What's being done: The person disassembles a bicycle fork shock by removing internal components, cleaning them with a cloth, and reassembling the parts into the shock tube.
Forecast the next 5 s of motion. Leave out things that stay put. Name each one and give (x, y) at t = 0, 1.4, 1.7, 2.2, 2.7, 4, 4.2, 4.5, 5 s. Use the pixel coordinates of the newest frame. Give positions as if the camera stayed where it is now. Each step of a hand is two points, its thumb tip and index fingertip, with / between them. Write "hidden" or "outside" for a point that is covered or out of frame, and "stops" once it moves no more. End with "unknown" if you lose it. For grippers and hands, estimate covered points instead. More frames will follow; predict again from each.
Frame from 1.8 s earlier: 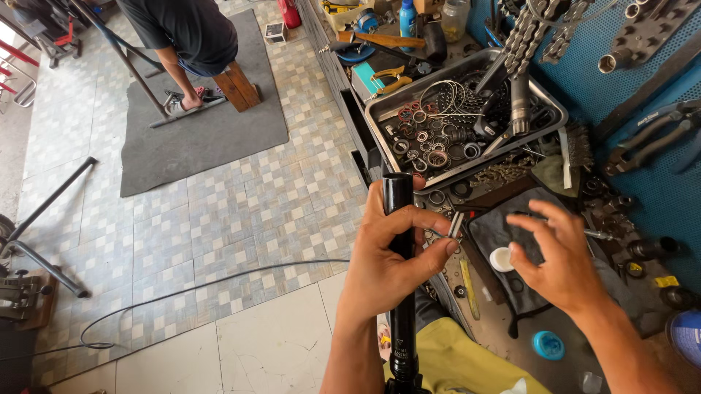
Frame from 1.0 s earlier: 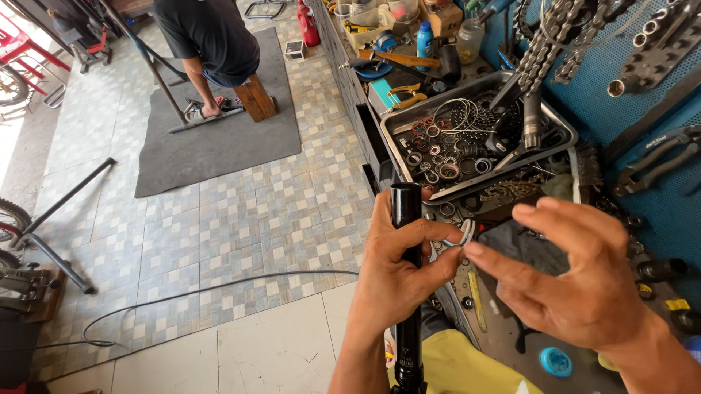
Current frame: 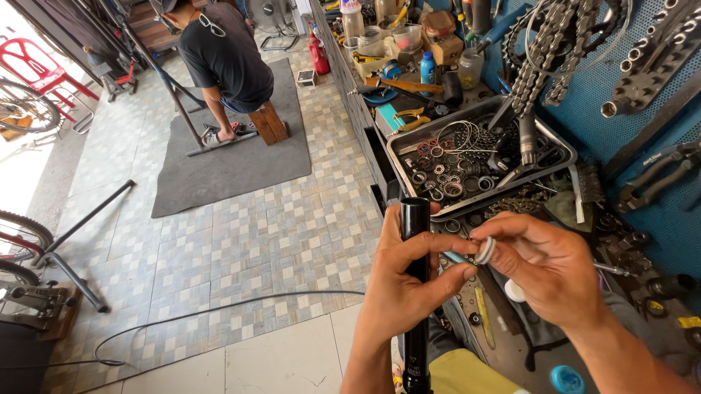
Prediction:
black seatpost tube with saddle: (415, 306) (408, 309) (406, 310) (420, 322) (463, 351) (460, 359) (460, 358) (457, 361) (446, 375)
small silver-white ring: (484, 251) (464, 245) (466, 252) (489, 213) (493, 307) hidden hidden hidden (460, 349)
left hand: (474, 272)/(467, 244) (463, 267)/(455, 247) (463, 273)/(452, 253) (447, 310)/(431, 248) (501, 381)/(485, 342) (492, 381)/(488, 340) (491, 380)/(489, 346) (488, 383)/(485, 350) outside/(478, 352)
right hand: (489, 250)/(477, 229) (517, 267)/(475, 258) (492, 252)/(458, 246) (504, 230)/(496, 217) (511, 329)/(476, 283) (488, 357)/(466, 307) (493, 351)/(467, 304) (488, 353)/(461, 308) (477, 376)/(465, 333)

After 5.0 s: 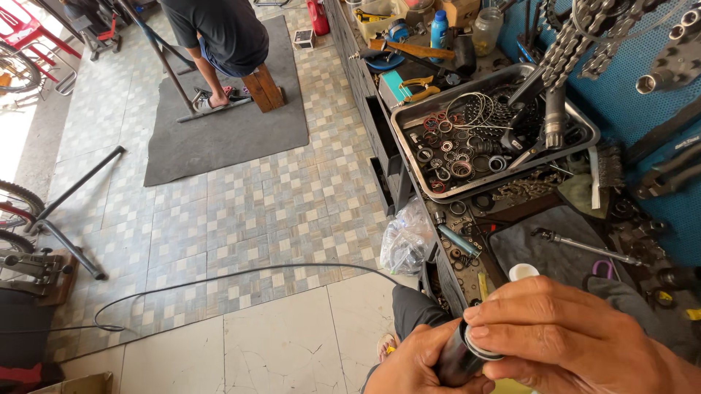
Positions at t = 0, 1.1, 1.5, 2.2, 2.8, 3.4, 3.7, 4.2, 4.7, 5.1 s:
black seatpost tube with saddle: (457, 363) (472, 372) (473, 362) (395, 339) (385, 342) (401, 338) (409, 337) (416, 274) (435, 262) (437, 248)
small silver-white ring: (482, 346) (503, 352) (496, 338) hidden hidden (404, 279) (467, 234) (523, 272) (562, 299) (562, 299)
yellow and grey cloth: (635, 310) (635, 310) (635, 310) (635, 310) (635, 310) (635, 310) (635, 310) (635, 310) (646, 323) outside
left hand: (489, 386)/(492, 342) (505, 393)/(509, 347) (498, 386)/(501, 354) (414, 323)/(400, 322) (401, 317)/(387, 316) (425, 328)/(411, 323) (432, 331)/(420, 325) (426, 254)/(416, 247) (452, 236)/(441, 237) (457, 224)/(444, 222)
right hand: (499, 376)/(489, 330) (535, 370)/(484, 335) (530, 358)/(483, 320) (401, 293)/(377, 277) (381, 289)/(363, 273) (408, 297)/(406, 279) (472, 251)/(470, 245) (579, 295)/(590, 293) (645, 339)/(672, 328) outside

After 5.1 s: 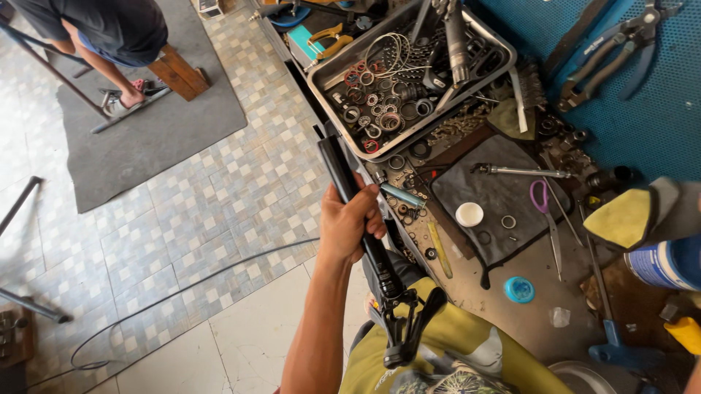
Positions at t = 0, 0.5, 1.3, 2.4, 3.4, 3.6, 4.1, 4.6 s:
black seatpost tube with saddle: (359, 217) (334, 218) (266, 261) (206, 321) (292, 229) (299, 218) (373, 186) (380, 213)
yellow and grey cloth: (630, 213) (424, 273) (341, 329) hidden (335, 331) (292, 313) (291, 258) (295, 283)
left hand: (374, 187)/(361, 188) (354, 177)/(336, 179) (294, 239)/(272, 231) (226, 289)/(214, 295) (291, 245)/(272, 234) (291, 190)/(273, 194) (272, 275)/(281, 258) (353, 276)/(333, 241)
right hand: (635, 212)/(649, 200) (470, 236)/(448, 217) (360, 308)/(333, 272) unknown

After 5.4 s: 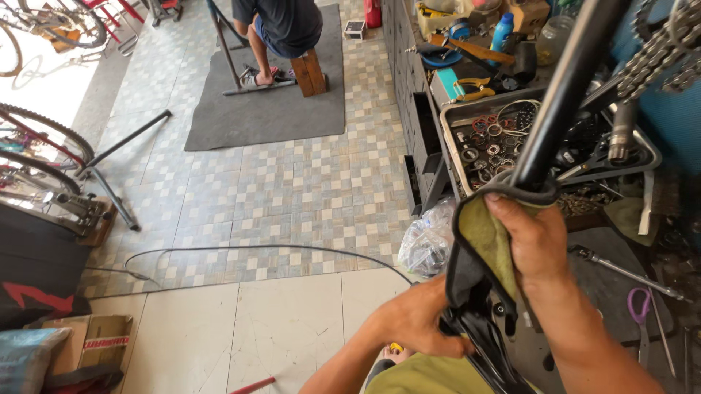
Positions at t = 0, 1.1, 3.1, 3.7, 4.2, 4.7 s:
black seatpost tube with saddle: (532, 175) (493, 246) hidden (493, 183) (507, 196) (516, 202)
yellow and grey cloth: (484, 241) (475, 308) (452, 245) (440, 247) (456, 278) (476, 277)
left hand: (466, 348)/(479, 305) (476, 352)/(481, 331) (448, 291)/(447, 280) (448, 287)/(443, 274) (469, 307)/(469, 292) (453, 323)/(459, 308)
right hand: (495, 198)/(494, 190) (453, 276)/(451, 271) (432, 206)/(436, 203) (439, 223)/(443, 222) (460, 269)/(457, 262) (484, 217)/(469, 213)

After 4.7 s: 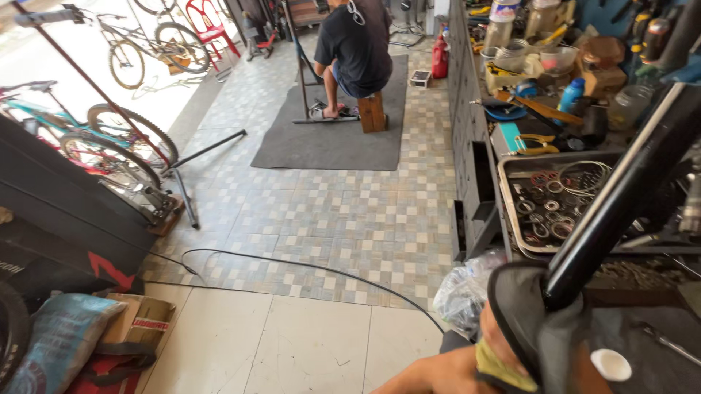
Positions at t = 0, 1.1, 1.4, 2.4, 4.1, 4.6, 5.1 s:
black seatpost tube with saddle: (580, 263) (540, 274) (594, 297) (580, 278) (568, 272) (539, 278) (516, 254)
yellow and grey cloth: (531, 328) outside outside outside outside (515, 332) (460, 294)
left hand: (496, 378)/(505, 364) (533, 378)/(505, 370) outside (537, 377)/(525, 365) (555, 358)/(537, 353) (492, 358)/(490, 317) (481, 326)/(474, 308)
right hand: (544, 272)/(528, 265) outside (570, 373)/(531, 353) (524, 295)/(545, 293) outside (523, 317)/(484, 311) (458, 283)/(454, 285)

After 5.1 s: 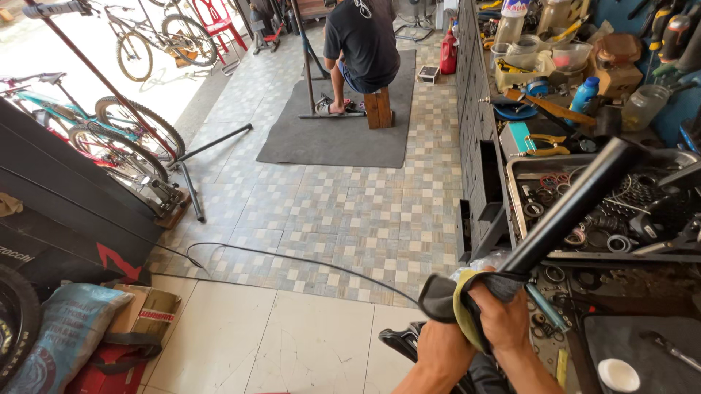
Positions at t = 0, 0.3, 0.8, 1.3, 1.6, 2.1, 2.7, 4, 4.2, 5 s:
black seatpost tube with saddle: (524, 260) (510, 254) (504, 265) (517, 266) (525, 264) (531, 267) (533, 260) (520, 267) (498, 274) (519, 297)
yellow and grey cloth: (466, 301) (469, 299) (494, 292) (476, 323) (471, 293) (486, 322) (483, 318) (483, 331) (476, 319) outside
left hand: (486, 332)/(479, 314) (469, 330)/(453, 316) (470, 341)/(465, 330) (504, 334)/(503, 314) (471, 324)/(468, 301) (508, 341)/(523, 307) (490, 354)/(505, 336) (496, 344)/(498, 318) (498, 356)/(503, 329) (544, 387)/(525, 357)
right hand: (464, 289)/(459, 291) (475, 288)/(496, 273) (528, 288)/(490, 272) (478, 322)/(472, 303) (470, 278)/(473, 271) (493, 321)/(484, 309) (485, 307)/(480, 297) (477, 314)/(472, 297) (466, 315)/(472, 302) outside

